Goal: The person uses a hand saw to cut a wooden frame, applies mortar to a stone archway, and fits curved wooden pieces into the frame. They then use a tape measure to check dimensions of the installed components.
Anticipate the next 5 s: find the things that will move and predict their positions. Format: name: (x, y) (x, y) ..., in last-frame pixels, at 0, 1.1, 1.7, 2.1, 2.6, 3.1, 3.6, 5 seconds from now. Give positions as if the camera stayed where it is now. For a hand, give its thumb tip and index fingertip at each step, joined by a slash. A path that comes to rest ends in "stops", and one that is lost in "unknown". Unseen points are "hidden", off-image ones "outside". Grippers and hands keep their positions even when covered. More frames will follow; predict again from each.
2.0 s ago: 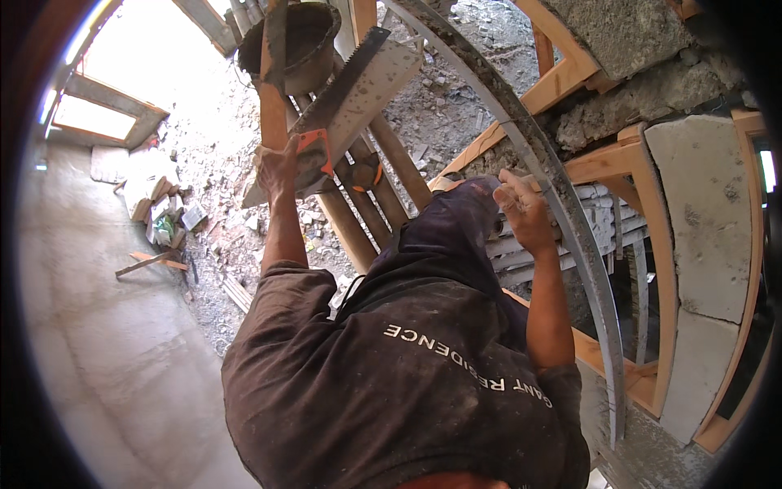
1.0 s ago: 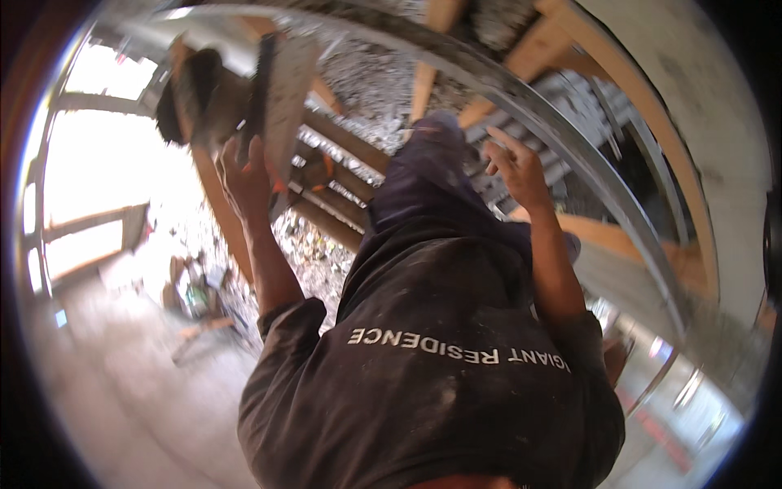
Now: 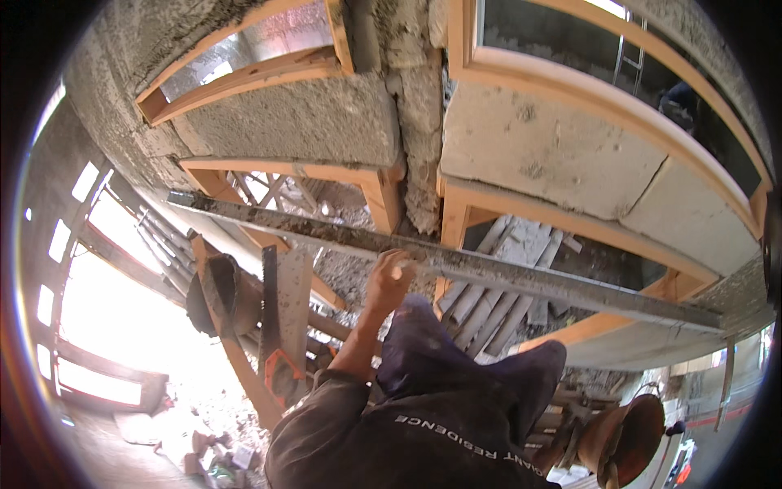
metal hatchet hammer: hidden (360, 100) (372, 37) (367, 44) (379, 46) (364, 41) (366, 44) (474, 149)
small rectangular wooden window frame: (244, 59) (244, 59) (236, 50) (236, 47) (236, 46) (237, 43) (236, 42) (244, 65)
left hand: (411, 267)/(403, 255) (256, 190)/(251, 182) outside outside outside outside outside (392, 3)/outside
right hand: (548, 441)/(559, 440) (365, 192)/(365, 175) (374, 98)/(363, 98) (366, 102)/(354, 103) (359, 104)/(353, 109) (364, 103)/(357, 110) (359, 107)/(355, 114) (467, 205)/(454, 202)

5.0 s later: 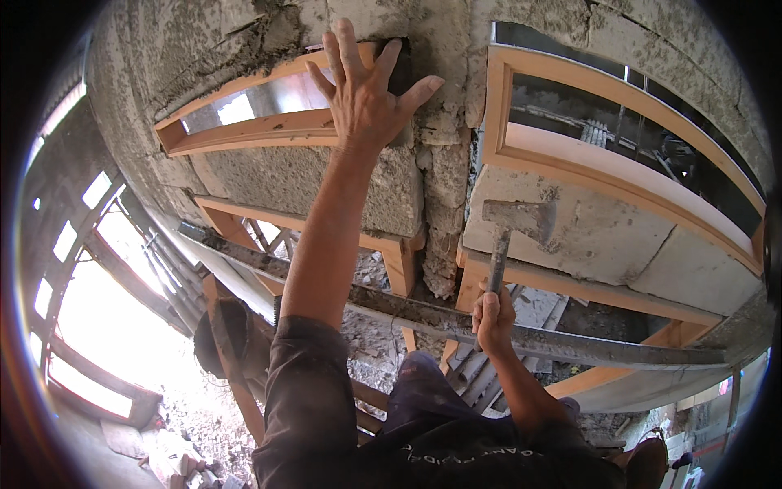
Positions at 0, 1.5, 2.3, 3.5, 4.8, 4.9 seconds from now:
long wooden plank with dark stain: (232, 369) (232, 369) (232, 369) (232, 369) (416, 153) (407, 160)
metal hatchet hammer: (503, 242) (589, 421) (573, 483) hidden hidden hidden
left hand: (438, 87)/(398, 46) (381, 231)/(378, 222) (419, 303)/(416, 295) (298, 408)/(281, 406) (457, 253)/(426, 241) (449, 245)/(416, 236)
right hand: (492, 294)/(479, 287) (576, 438)/(579, 443) (551, 481)/(560, 480) (593, 408)/(601, 406) (532, 386)/(534, 380) (531, 390)/(533, 384)

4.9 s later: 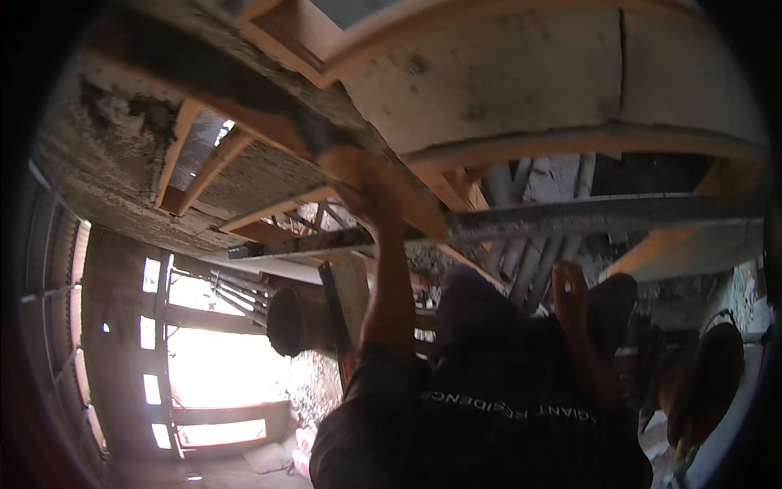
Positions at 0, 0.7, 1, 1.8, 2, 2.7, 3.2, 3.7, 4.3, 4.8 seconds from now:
long wooden plank with dark stain: (287, 122) (311, 97) (270, 94) (271, 86) (295, 86) (317, 67) (319, 69) (317, 69) (287, 40) (268, 55)
left hand: (367, 164)/(345, 169) (379, 155)/(357, 160) (379, 162)/(360, 162) (417, 181)/(404, 175) (420, 177)/(409, 172) (429, 169)/(420, 161) (429, 167)/(421, 159) (430, 167)/(419, 158) (433, 163)/(412, 151) (457, 165)/(427, 151)
right hand: (557, 273)/(559, 266) (463, 231)/(483, 189) (437, 231)/(456, 179) (449, 226)/(457, 181) (457, 234)/(449, 172) (412, 68)/(383, 14) (409, 51)/(389, 15) (409, 46)/(381, 12) (384, 74)/(353, 24) (408, 162)/(424, 142)

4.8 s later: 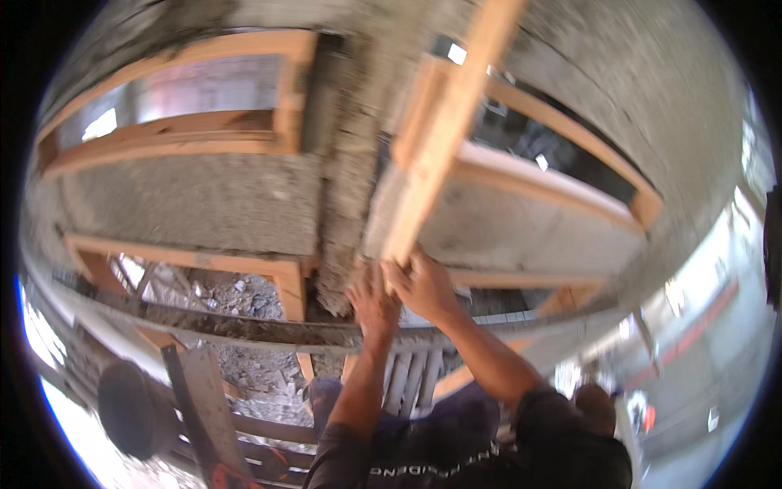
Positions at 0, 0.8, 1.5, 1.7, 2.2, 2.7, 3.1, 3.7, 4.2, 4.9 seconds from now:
long wooden plank with dark stain: (450, 122) (651, 264) (630, 251) (629, 250) (628, 252) (626, 251) (626, 252) (628, 250) (628, 242) (622, 241)
left hand: (391, 282)/(374, 263) (501, 305)/(504, 274) (420, 314)/(411, 291) (428, 310)/(421, 288) (583, 216)/(586, 178) (574, 213)/(566, 176) (573, 212)/(567, 177) (577, 215)/(572, 180) (583, 217)/(594, 190) (273, 124)/(263, 116)
right hand: (383, 267)/(396, 254) (636, 274)/(634, 275) (610, 273)/(609, 274) (608, 273)/(607, 274) (604, 274)/(602, 275) (604, 274)/(603, 272) (604, 273)/(603, 274) (604, 274)/(603, 274) (594, 282)/(595, 280) (594, 273)/(592, 275)

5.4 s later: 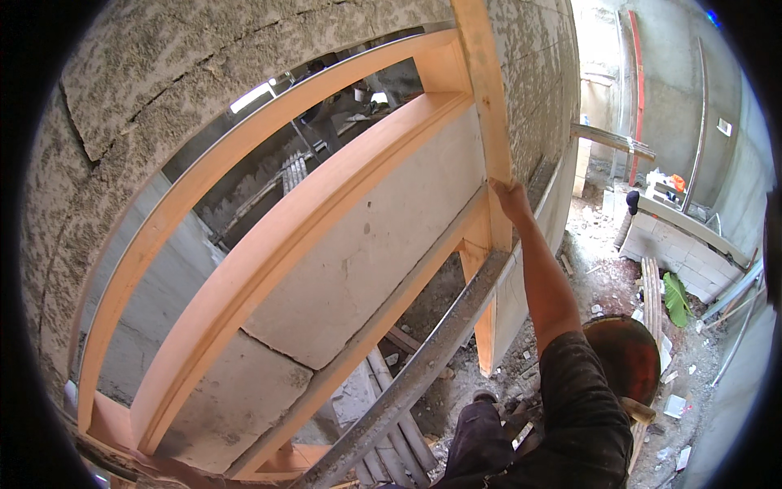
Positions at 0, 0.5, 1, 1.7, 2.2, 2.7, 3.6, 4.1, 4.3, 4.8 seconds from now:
long wooden plank with dark stain: (491, 110) (490, 110) (276, 402) (164, 463) (154, 464) (148, 468) (131, 450) (122, 454) (119, 456) (132, 466)
left hand: (137, 433)/(130, 432) (142, 455)/(129, 451) outside (212, 478)/(214, 473) (224, 482)/(222, 476) (234, 483)/(236, 480) (238, 481)/(239, 477) (237, 483)/(235, 479) (238, 484)/(235, 480) (242, 486)/(238, 484)
right hand: (493, 181)/(493, 179) (490, 174)/(496, 175) (282, 454)/(273, 423) outside/(267, 475) outside/(292, 471) stops

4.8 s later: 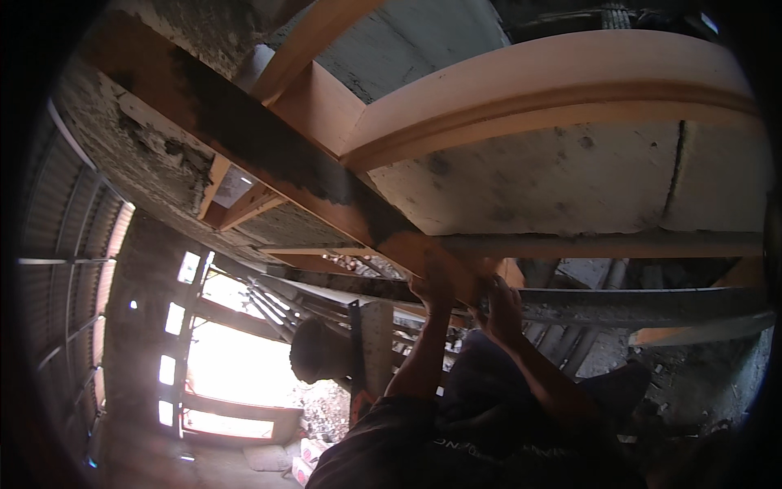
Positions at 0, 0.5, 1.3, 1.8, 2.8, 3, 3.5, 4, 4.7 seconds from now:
long wooden plank with dark stain: (308, 174) (346, 156) (395, 141) (376, 107) (404, 151) (387, 117) (382, 128) hidden hidden
left hand: (431, 255)/(425, 248) (446, 247)/(440, 238) (453, 244)/(449, 237) (468, 245)/(451, 231) (490, 265)/(465, 249) (487, 265)/(464, 250) (478, 272)/(452, 252) (585, 283)/(547, 235) (560, 262)/(532, 225)
right hand: (477, 308)/(492, 279) (496, 83)/(504, 26) (524, 42)/(535, 20) (328, 196)/(339, 122) (324, 174)/(337, 142) (321, 180)/(334, 144) (341, 257)/(347, 193) unknown

